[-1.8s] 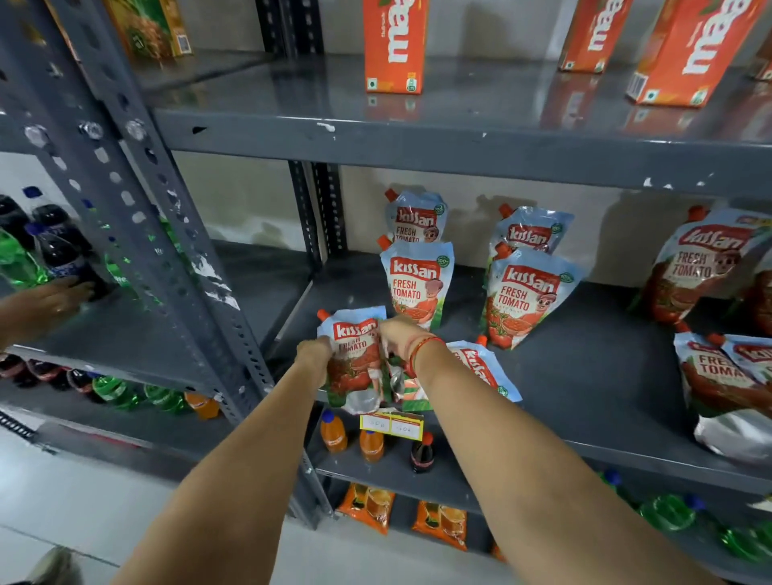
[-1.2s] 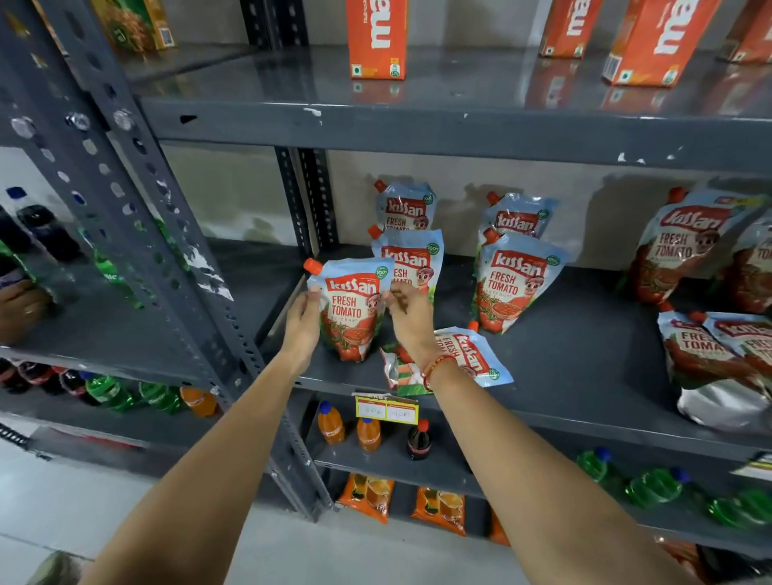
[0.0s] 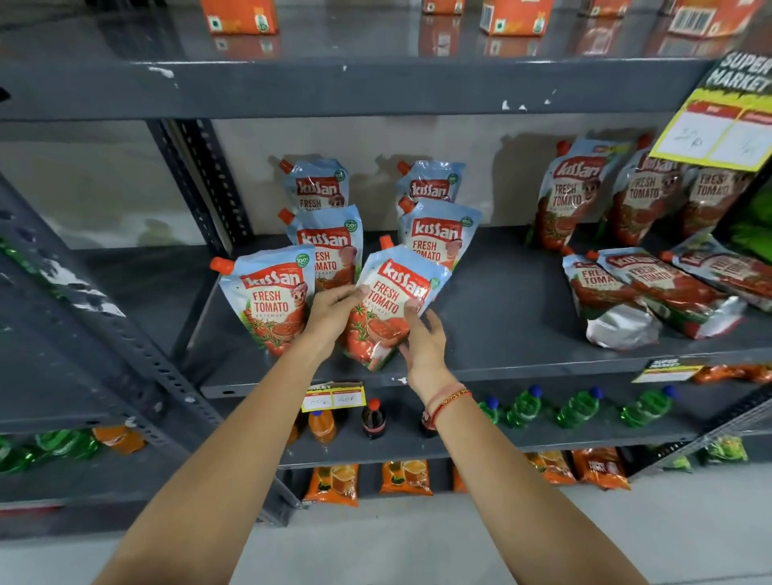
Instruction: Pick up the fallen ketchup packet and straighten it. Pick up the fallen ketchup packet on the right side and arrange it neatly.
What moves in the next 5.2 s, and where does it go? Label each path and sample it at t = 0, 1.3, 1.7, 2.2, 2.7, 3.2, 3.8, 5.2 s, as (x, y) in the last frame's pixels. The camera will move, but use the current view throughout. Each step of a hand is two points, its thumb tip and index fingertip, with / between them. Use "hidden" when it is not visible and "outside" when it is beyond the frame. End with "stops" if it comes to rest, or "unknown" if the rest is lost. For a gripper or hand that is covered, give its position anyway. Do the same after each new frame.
small Kissan ketchup pouch: (388, 304) (363, 296) (363, 296) (363, 296) (363, 296) (363, 296) (363, 296) hidden
large Kissan ketchup pouch: (607, 299) (607, 299) (595, 299) (572, 302) (589, 258) (612, 260) (602, 258) (602, 258)
large Kissan ketchup pouch: (669, 289) (669, 289) (669, 289) (669, 289) (669, 289) (669, 289) (648, 290) (724, 256)
left hand: (368, 288)/(371, 289) (563, 277)/(563, 284) (577, 284)/(571, 294) (551, 293)/(547, 299) (565, 258)/(574, 258) (592, 221)/(600, 225) (666, 296)/(658, 289) (710, 271)/(677, 265)
right hand: (403, 305)/(409, 306) (643, 264)/(642, 274) unknown

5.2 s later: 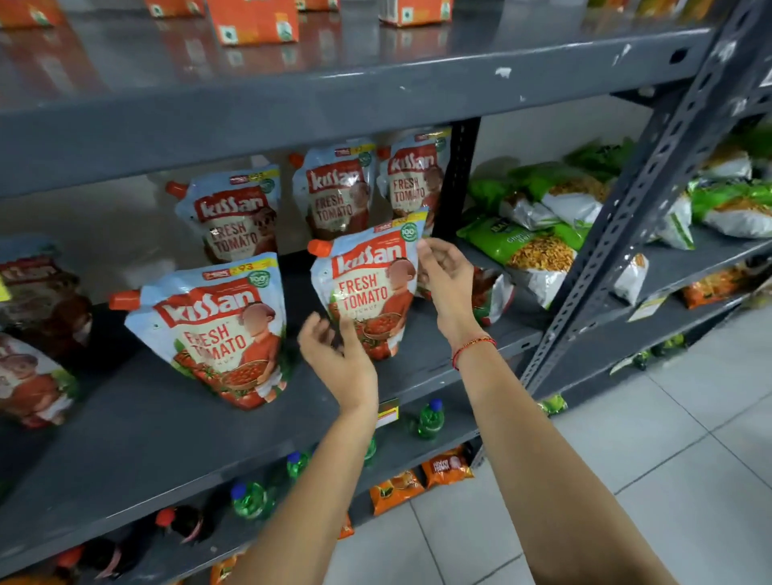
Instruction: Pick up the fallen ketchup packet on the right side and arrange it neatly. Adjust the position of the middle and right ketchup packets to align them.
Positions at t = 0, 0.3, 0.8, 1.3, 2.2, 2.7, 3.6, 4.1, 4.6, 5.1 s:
large Kissan ketchup pouch: (370, 289) (369, 283) (369, 283) (369, 283) (369, 283) (369, 283) (369, 283) (374, 288) (408, 293) (408, 292)
large Kissan ketchup pouch: (485, 293) (447, 282) (447, 282) (485, 237) (488, 252) (496, 255) (509, 259) stops
left hand: (346, 317)/(324, 312) (443, 305)/(429, 312) (425, 291)/(427, 294) (453, 244)/(451, 242) (467, 230)/(455, 224) (488, 311)/(463, 299) (408, 359)/(404, 349) (377, 350)/(352, 323) (407, 358)/(382, 328) (382, 354)/(374, 337)
right hand: (419, 245)/(420, 245) (452, 228)/(457, 236) (467, 254)/(467, 264) (517, 227)/(511, 228) (528, 209)/(520, 212) (503, 268)/(500, 267) (462, 321)/(477, 312) (385, 314)/(392, 303) (416, 321)/(421, 312) (417, 312)/(447, 292)

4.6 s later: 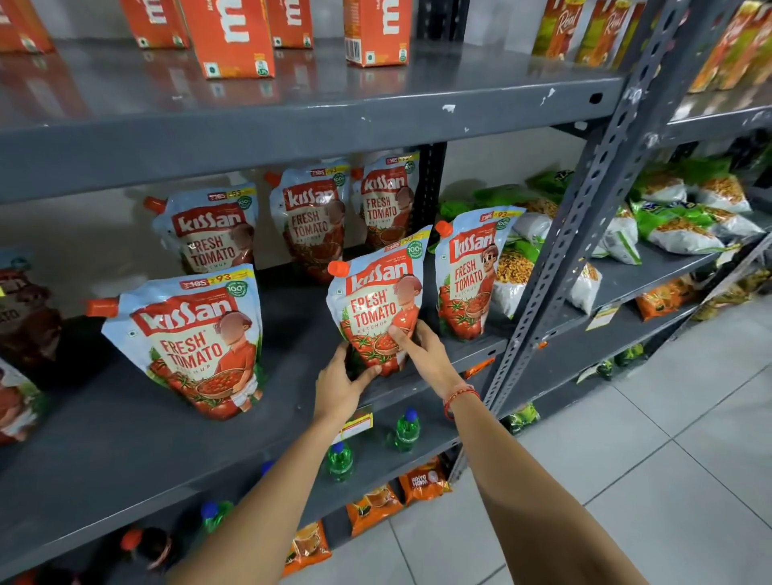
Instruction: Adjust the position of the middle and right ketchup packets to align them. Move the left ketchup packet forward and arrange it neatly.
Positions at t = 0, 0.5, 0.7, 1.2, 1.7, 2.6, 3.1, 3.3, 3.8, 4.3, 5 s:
large Kissan ketchup pouch: (193, 345) (193, 345) (193, 345) (193, 345) (193, 345) (263, 343) (274, 344) (284, 347) stops
left hand: (380, 366)/(355, 338) (355, 362)/(348, 347) (355, 357)/(352, 351) (343, 359)/(349, 355) (205, 414)/(200, 408) (264, 414)/(232, 387) (269, 417)/(239, 391) (201, 425)/(188, 400) outside outside outside
right hand: (388, 330)/(393, 322) (388, 320)/(417, 302) (348, 275)/(370, 235) (339, 270)/(345, 258) (265, 323)/(270, 307) (272, 386)/(284, 368) (278, 391)/(304, 358) (267, 388)/(303, 359) outside outside outside

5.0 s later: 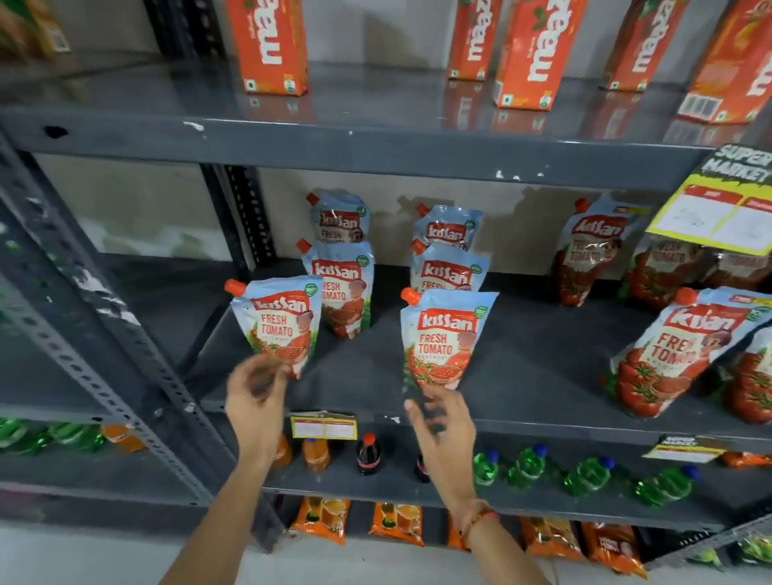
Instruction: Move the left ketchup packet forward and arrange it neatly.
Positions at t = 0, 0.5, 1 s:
small Kissan ketchup pouch: (280, 323) (298, 331) (336, 339)
left hand: (285, 368)/(268, 355) (292, 380)/(275, 351) (324, 383)/(308, 355)
right hand: (405, 402)/(421, 385) (306, 368)/(322, 331) (340, 374)/(352, 352)

